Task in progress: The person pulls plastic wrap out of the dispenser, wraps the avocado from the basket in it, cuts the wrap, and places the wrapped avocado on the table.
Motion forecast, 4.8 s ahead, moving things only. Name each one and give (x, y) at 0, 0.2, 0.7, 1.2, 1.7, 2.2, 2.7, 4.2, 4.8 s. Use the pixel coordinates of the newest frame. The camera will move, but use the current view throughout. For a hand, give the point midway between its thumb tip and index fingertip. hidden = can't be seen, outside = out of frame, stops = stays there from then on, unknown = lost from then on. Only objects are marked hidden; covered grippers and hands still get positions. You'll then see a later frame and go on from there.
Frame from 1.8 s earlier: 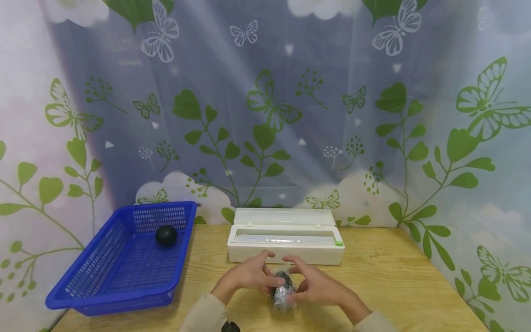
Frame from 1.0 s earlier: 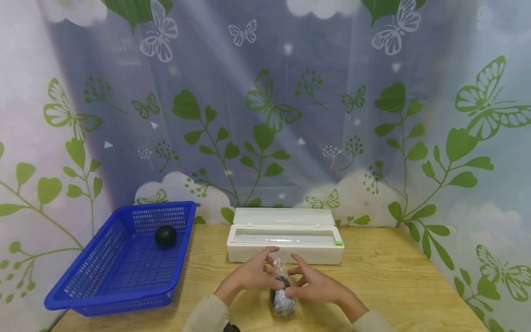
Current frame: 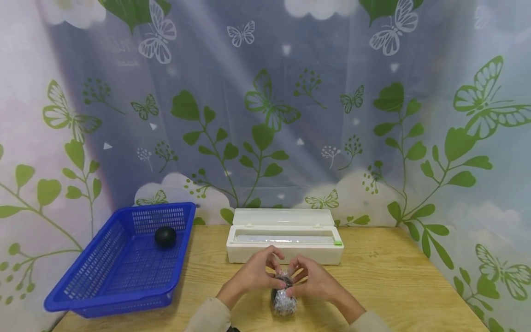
plastic-wrapped avocado: (283, 296) (283, 297) (284, 298) (282, 299) (282, 299) (283, 298) (282, 298) (288, 294) (303, 283)
left hand: (284, 267) (283, 274) (282, 274) (278, 277) (278, 276) (279, 275) (280, 274) (284, 272) (298, 263)
right hand: (286, 274) (287, 278) (287, 272) (289, 272) (286, 276) (285, 275) (287, 276) (291, 272) (305, 262)

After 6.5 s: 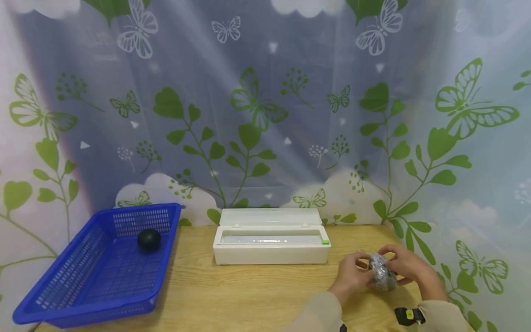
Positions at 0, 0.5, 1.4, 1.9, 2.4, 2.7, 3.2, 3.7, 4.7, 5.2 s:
left hand: (369, 261) (370, 262) (340, 262) (314, 248) (268, 229) (243, 228) (235, 232) (233, 226) (231, 223) (229, 222)
right hand: (376, 254) (380, 258) (378, 253) (369, 241) (346, 237) (331, 238) (314, 236) (296, 231) (307, 229) (310, 225)

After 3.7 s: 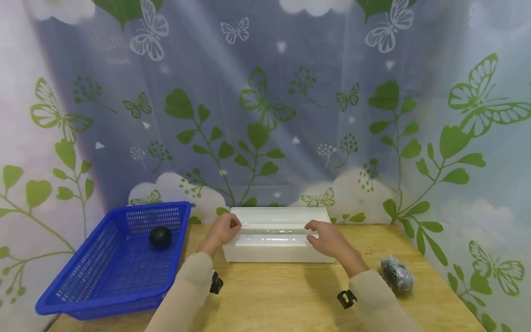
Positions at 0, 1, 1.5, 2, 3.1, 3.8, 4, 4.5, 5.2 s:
clear plastic wrap sheet: (275, 235) (277, 233) (278, 233) (279, 231) (278, 225) (279, 220) (278, 219) stops
left hand: (241, 224) (240, 222) (237, 220) (235, 217) (231, 203) (230, 195) (229, 194) (228, 189) (226, 185)
right hand: (304, 230) (315, 228) (318, 224) (319, 217) (321, 201) (323, 194) (323, 193) (324, 188) (326, 182)

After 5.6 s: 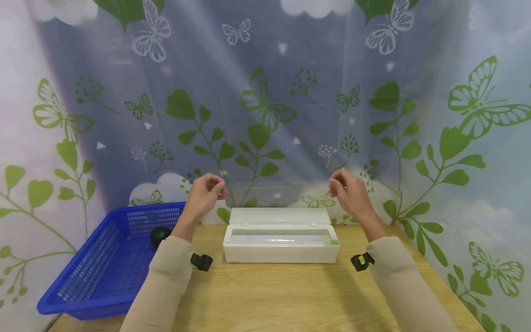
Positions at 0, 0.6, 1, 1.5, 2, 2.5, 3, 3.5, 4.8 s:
clear plastic wrap sheet: (280, 214) (279, 210) (280, 206) (280, 202) (280, 201) (280, 204) (282, 218) (281, 248) (279, 291)
left hand: (226, 183) (224, 176) (224, 169) (221, 164) (218, 162) (218, 175) (219, 199) (228, 246) unknown
right hand: (327, 180) (328, 173) (331, 168) (333, 162) (336, 163) (339, 184) (343, 205) (332, 245) outside

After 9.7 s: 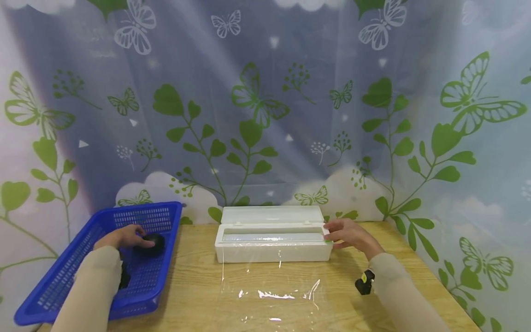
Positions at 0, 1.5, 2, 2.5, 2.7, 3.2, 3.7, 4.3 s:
dark green avocado: (154, 243) (160, 222) (184, 225) (202, 235) (209, 237) (225, 251) (240, 269) (255, 285)
left hand: (155, 236) (171, 215) (194, 217) (210, 228) (216, 230) (231, 242) (246, 260) (260, 275)

